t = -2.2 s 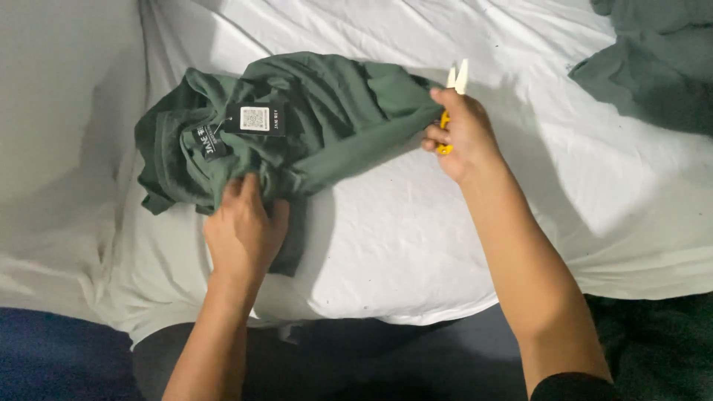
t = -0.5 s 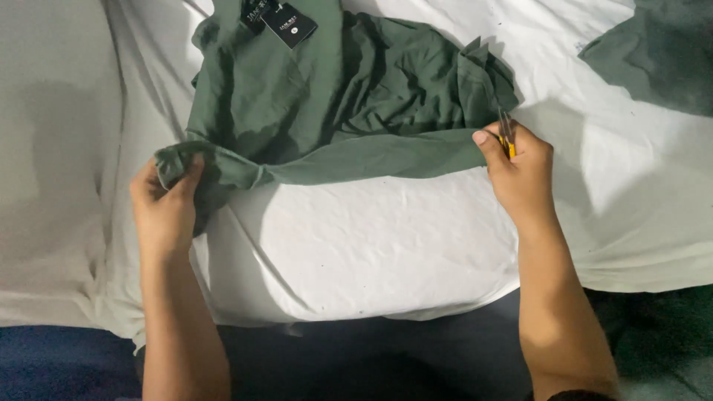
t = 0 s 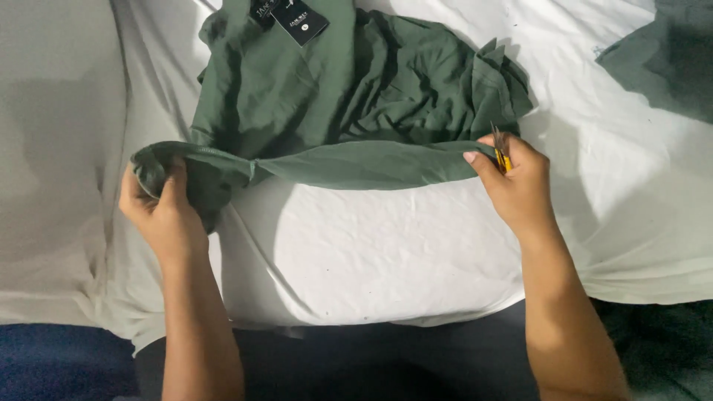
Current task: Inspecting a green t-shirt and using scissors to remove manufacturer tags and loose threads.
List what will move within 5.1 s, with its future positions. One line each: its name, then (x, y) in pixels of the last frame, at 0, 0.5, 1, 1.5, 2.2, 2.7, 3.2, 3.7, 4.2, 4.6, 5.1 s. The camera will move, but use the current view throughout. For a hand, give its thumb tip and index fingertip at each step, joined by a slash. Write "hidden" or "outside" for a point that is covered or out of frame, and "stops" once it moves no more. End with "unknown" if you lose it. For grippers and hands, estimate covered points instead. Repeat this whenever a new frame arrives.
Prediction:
green t-shirt with black tag: (332, 102) (346, 110) (337, 119) (336, 123) (340, 125) (340, 128) (341, 128) (346, 122) (345, 108) (346, 110) (353, 120)
yellow-handled thread snips: (502, 154) (475, 188) (422, 200) (400, 200) (407, 206) (402, 219) (434, 193) (471, 180) (460, 167) (466, 196) (413, 240)
left hand: (179, 163)/(174, 172) (302, 175)/(297, 143) (342, 184)/(342, 180) (354, 199)/(351, 199) (349, 201)/(351, 201) (347, 201)/(349, 200) (345, 197)/(347, 198) (321, 185)/(322, 183) (228, 161)/(233, 160) (165, 161)/(170, 164) (322, 220)/(328, 186)
right hand: (471, 154)/(479, 149) (466, 201)/(460, 182) (392, 187)/(392, 174) (384, 187)/(384, 192) (378, 192)/(378, 193) (376, 206)/(379, 199) (404, 194)/(400, 199) (447, 187)/(449, 162) (462, 171)/(462, 157) (442, 192)/(447, 179) (399, 245)/(392, 228)

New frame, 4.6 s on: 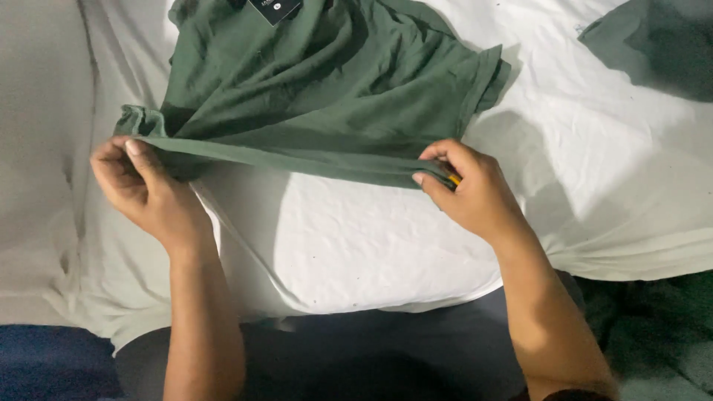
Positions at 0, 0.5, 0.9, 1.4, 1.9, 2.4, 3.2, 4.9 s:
green t-shirt with black tag: (323, 89) (331, 100) (329, 106) (321, 113) (318, 114) (313, 116) (317, 118) (364, 28)
yellow-handled thread snips: (450, 177) (398, 223) (417, 203) (417, 198) (422, 199) (410, 206) (493, 127) outside
left hand: (129, 146)/(137, 150) (303, 205)/(306, 168) (342, 203)/(334, 196) (348, 208)/(345, 198) (352, 206)/(346, 190) (349, 208)/(341, 186) (313, 212)/(314, 183) unknown
right hand: (426, 173)/(431, 161) (384, 229)/(376, 211) (401, 209)/(397, 186) (387, 202)/(387, 189) (386, 193)/(391, 191) (386, 210)/(384, 199) (470, 122)/(497, 102) outside/(702, 26)

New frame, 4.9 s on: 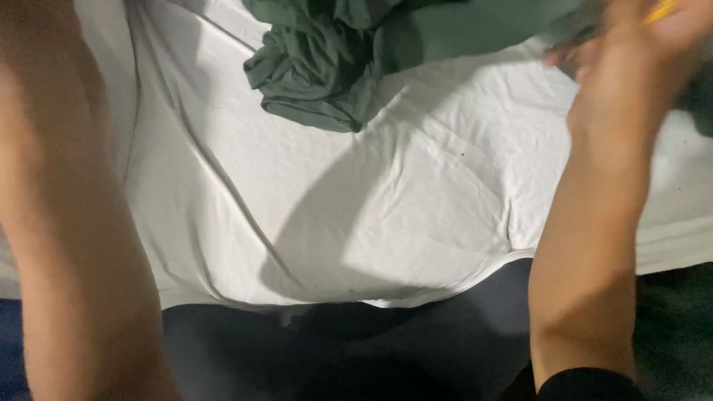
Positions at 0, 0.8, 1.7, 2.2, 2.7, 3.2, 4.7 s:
green t-shirt with black tag: (351, 45) (329, 99) (327, 119) (330, 121) (324, 120) (325, 135) (321, 129)
yellow-handled thread snips: (660, 11) (457, 161) (430, 193) (445, 169) (421, 211) (415, 212) (432, 155)
right hand: (608, 10)/(611, 32) (445, 159)/(442, 151) (434, 203)/(422, 190) (438, 175)/(438, 167) (403, 222)/(402, 216) (407, 215)/(407, 216) (423, 162)/(427, 142)

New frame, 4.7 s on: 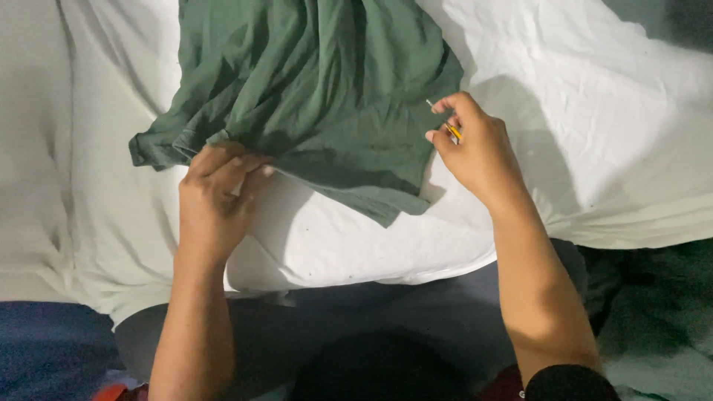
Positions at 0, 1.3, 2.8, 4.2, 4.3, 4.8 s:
green t-shirt with black tag: (312, 98) (288, 113) (266, 98) (269, 125) stops
yellow-handled thread snips: (448, 126) (436, 97) (431, 24) (402, 153) (417, 136) (411, 149)
left hand: (265, 163)/(266, 166) (155, 202)/(164, 183) (245, 190)/(248, 183) (296, 184)/(271, 139) (303, 191)/(277, 147) (327, 213)/(314, 173)
right hand: (436, 134)/(443, 110) (403, 105)/(428, 80) (380, 19)/(400, 19) (372, 165)/(370, 142) (381, 136)/(390, 110) (378, 144)/(392, 134)

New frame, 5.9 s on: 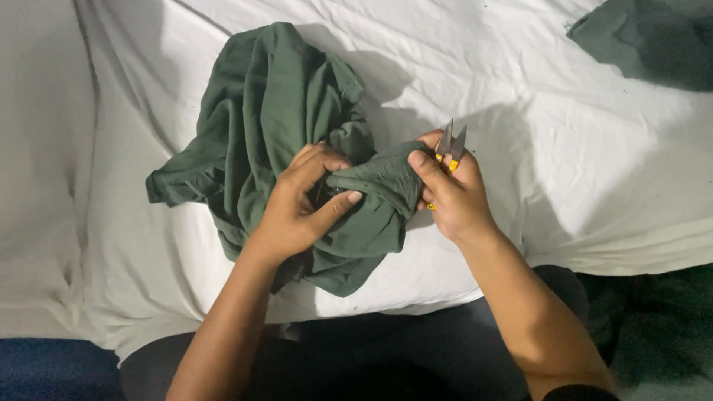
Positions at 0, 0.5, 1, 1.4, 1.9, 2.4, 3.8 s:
yellow-handled thread snips: (448, 158) (433, 200) (422, 201) (409, 209) (415, 202) (396, 203) (394, 204)
left hand: (357, 195)/(349, 173) (366, 188)/(360, 173) (377, 200)/(367, 182) (375, 203)/(366, 190) (353, 194)/(346, 172) (352, 195)/(348, 179) (354, 197)/(350, 182)
right hand: (414, 154)/(413, 151) (394, 184)/(398, 171) (396, 188)/(398, 194) (388, 195)/(384, 196) (407, 206)/(406, 176) (386, 211)/(386, 187) (388, 208)/(386, 192)

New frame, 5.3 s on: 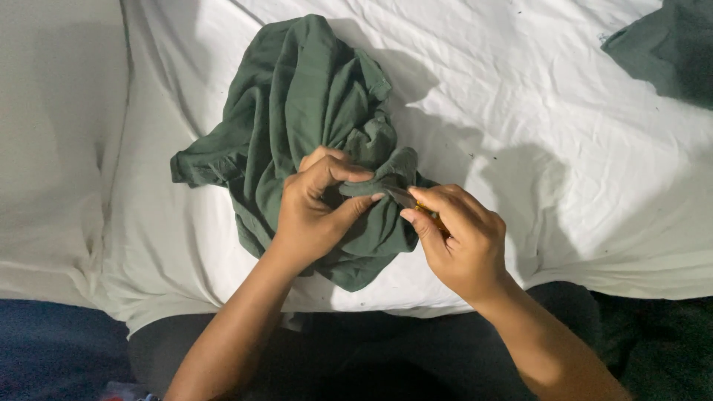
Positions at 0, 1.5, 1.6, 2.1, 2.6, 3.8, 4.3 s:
yellow-handled thread snips: (417, 205) (412, 202) (410, 202) (417, 203) (442, 199) (475, 202) (460, 188)
left hand: (381, 194)/(369, 178) (375, 190)/(368, 162) (375, 191)/(368, 163) (377, 189)/(368, 163) (376, 191)/(363, 163) (380, 200)/(376, 158) (376, 205)/(343, 133)
right hand: (407, 208)/(413, 191) (401, 208)/(409, 189) (401, 208)/(409, 189) (404, 206)/(411, 190) (425, 192)/(427, 180) (452, 183)/(444, 200) (440, 199)/(446, 196)

